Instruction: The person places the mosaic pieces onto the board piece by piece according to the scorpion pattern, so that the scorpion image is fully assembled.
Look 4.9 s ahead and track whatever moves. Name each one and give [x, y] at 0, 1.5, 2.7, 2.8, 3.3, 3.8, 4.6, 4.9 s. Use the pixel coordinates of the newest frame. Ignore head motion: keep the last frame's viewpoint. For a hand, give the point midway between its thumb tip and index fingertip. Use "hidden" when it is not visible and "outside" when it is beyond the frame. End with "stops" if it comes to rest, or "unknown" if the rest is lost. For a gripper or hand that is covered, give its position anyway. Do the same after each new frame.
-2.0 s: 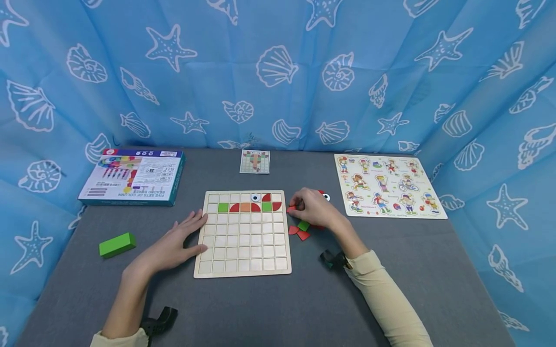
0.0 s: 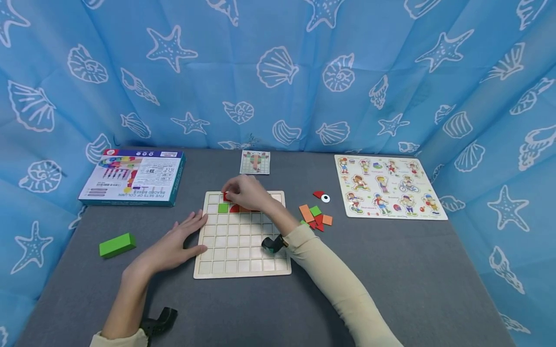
red quarter-circle tile: hidden hidden [293, 231] [293, 230] [278, 222] [250, 216] [217, 206] [213, 207]
right hand: [230, 194] [245, 201] [297, 233] [297, 231] [284, 224] [256, 218] [222, 209] [218, 211]

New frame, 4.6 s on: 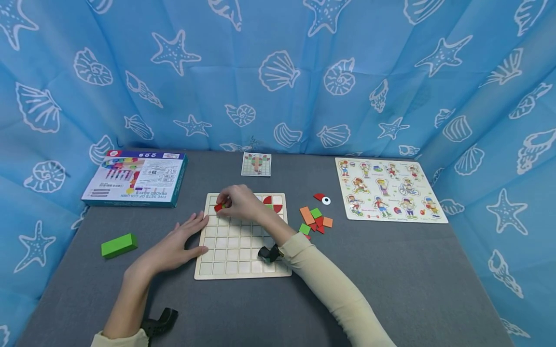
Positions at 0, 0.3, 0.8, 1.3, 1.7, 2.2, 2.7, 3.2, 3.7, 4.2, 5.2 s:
green square tile: [316, 213] [316, 213] [316, 213] [316, 213] [316, 213] [316, 212] [315, 212] [316, 211] [305, 207] [271, 213] [235, 220]
right hand: [223, 211] [219, 212] [218, 210] [216, 215] [232, 216] [284, 212] [319, 212] [322, 213] [312, 207] [280, 215] [242, 221]

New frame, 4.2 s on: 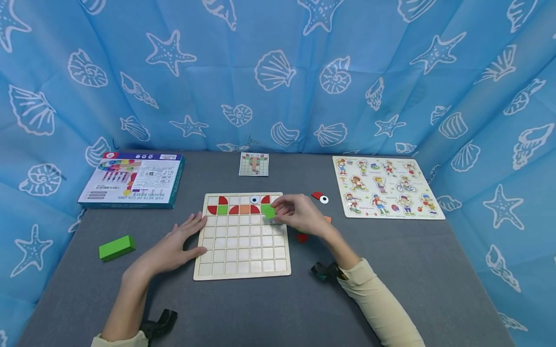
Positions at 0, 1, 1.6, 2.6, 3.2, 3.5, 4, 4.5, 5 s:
green square tile: [269, 212] [233, 220] stops
green square tile: [303, 228] [303, 228] [303, 228] [302, 227] [302, 227] [287, 221] [259, 218] stops
right hand: [278, 214] [240, 221] [248, 223] [307, 227] [307, 227] [294, 221] [266, 220] [262, 221] [268, 220]

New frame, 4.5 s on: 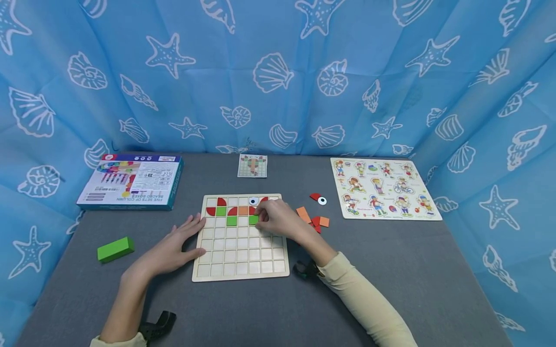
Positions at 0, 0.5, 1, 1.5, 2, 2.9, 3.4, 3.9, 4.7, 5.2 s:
round white eye tile: [321, 200] [321, 200] [321, 200] [322, 200] [324, 203] [271, 209] [246, 204] [235, 201] stops
right hand: [261, 222] [266, 221] [293, 211] [326, 200] [327, 203] [275, 211] [250, 206] [239, 204] stops

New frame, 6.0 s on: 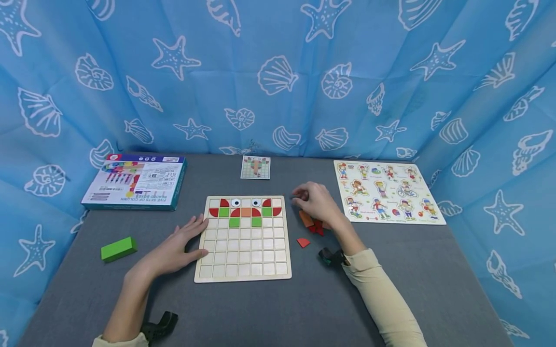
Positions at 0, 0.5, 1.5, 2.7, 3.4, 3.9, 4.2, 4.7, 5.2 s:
red quarter-circle tile: [319, 198] [321, 196] [304, 211] [254, 235] stops
right hand: [298, 198] [324, 198] [308, 212] [259, 235] [258, 236] [264, 231] [291, 220] [324, 223] [323, 220]

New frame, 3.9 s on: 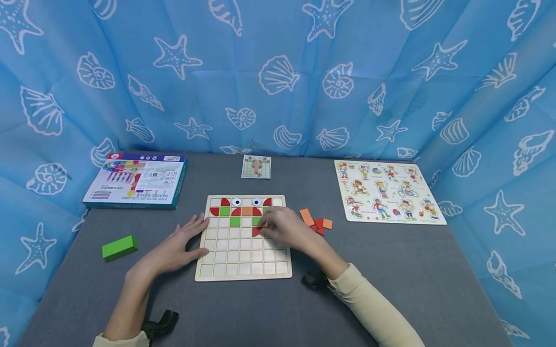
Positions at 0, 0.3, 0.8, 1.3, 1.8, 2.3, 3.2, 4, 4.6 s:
red quarter-circle tile: [319, 223] [319, 222] [319, 222] [319, 218] [317, 210] [294, 219] [226, 239] [235, 229] [234, 234]
right hand: [265, 230] [292, 219] [324, 222] [324, 219] [323, 214] [300, 222] [248, 238] [238, 234] [238, 236]

